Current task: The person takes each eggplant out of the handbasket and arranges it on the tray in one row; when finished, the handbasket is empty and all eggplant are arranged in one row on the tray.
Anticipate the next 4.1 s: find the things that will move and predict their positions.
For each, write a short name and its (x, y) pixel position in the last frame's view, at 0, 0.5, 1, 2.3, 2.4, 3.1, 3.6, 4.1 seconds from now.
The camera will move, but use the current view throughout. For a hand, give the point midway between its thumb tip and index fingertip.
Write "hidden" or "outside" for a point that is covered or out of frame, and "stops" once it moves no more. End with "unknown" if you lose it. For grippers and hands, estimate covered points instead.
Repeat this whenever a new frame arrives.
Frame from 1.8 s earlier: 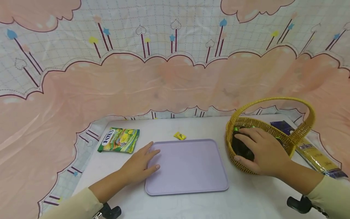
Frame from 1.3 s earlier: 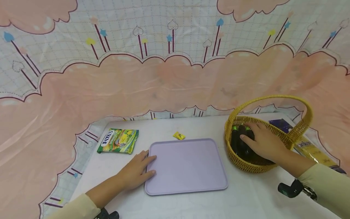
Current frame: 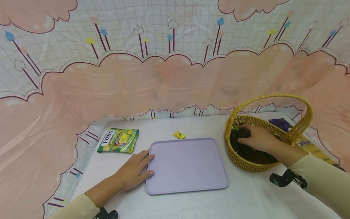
dark purple eggplant: (244, 136) (253, 137) (251, 141) (197, 155) (192, 155) (170, 160) (163, 161) (162, 163)
right hand: (235, 134) (245, 134) (246, 142) (193, 157) (189, 156) (164, 159) (157, 161) (156, 162)

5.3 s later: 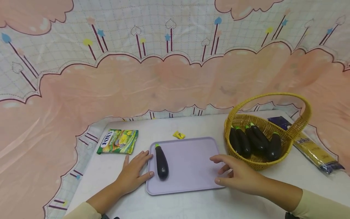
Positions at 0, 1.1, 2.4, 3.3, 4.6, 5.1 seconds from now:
dark purple eggplant: (275, 147) (275, 148) (273, 146) (263, 143) (205, 165) (185, 160)
right hand: (208, 169) (265, 136) (263, 139) (253, 135) (195, 158) (176, 153)

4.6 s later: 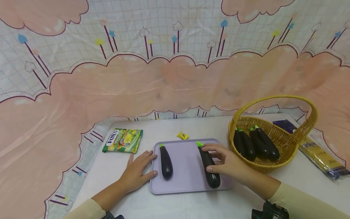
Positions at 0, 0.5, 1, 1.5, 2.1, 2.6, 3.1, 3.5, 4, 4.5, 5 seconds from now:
dark purple eggplant: (209, 165) (188, 160) (180, 163) stops
right hand: (199, 158) (179, 153) (170, 157) (170, 155) (178, 155) (195, 152) (212, 150) (234, 146) (257, 135) (260, 133) (258, 130)

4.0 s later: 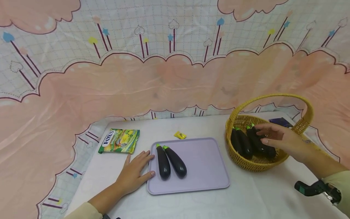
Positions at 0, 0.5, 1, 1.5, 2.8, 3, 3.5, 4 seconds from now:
dark purple eggplant: (265, 143) (265, 143) (265, 143) (267, 142) (270, 137) (271, 138) (265, 145) (256, 159)
right hand: (254, 134) (257, 132) (255, 129) (254, 133) (257, 130) (257, 129) (254, 137) (245, 150)

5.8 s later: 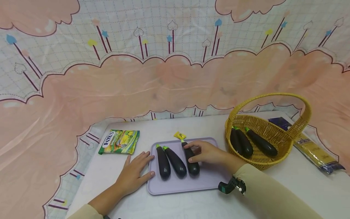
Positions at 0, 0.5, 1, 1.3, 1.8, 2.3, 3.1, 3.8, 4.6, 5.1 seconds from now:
right hand: (183, 154) (184, 153) (194, 151) (206, 151) (232, 144) (249, 134) (253, 131) (252, 140) (251, 136) (255, 135)

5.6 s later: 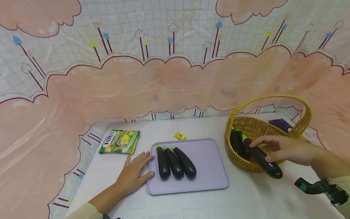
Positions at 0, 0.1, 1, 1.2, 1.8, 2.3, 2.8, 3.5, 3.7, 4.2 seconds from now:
dark purple eggplant: (262, 158) (258, 160) (209, 158) (203, 160) (198, 161) stops
right hand: (253, 151) (250, 154) (201, 154) (194, 155) (189, 156) (197, 153) (212, 152) (237, 141) (243, 138) (250, 133)

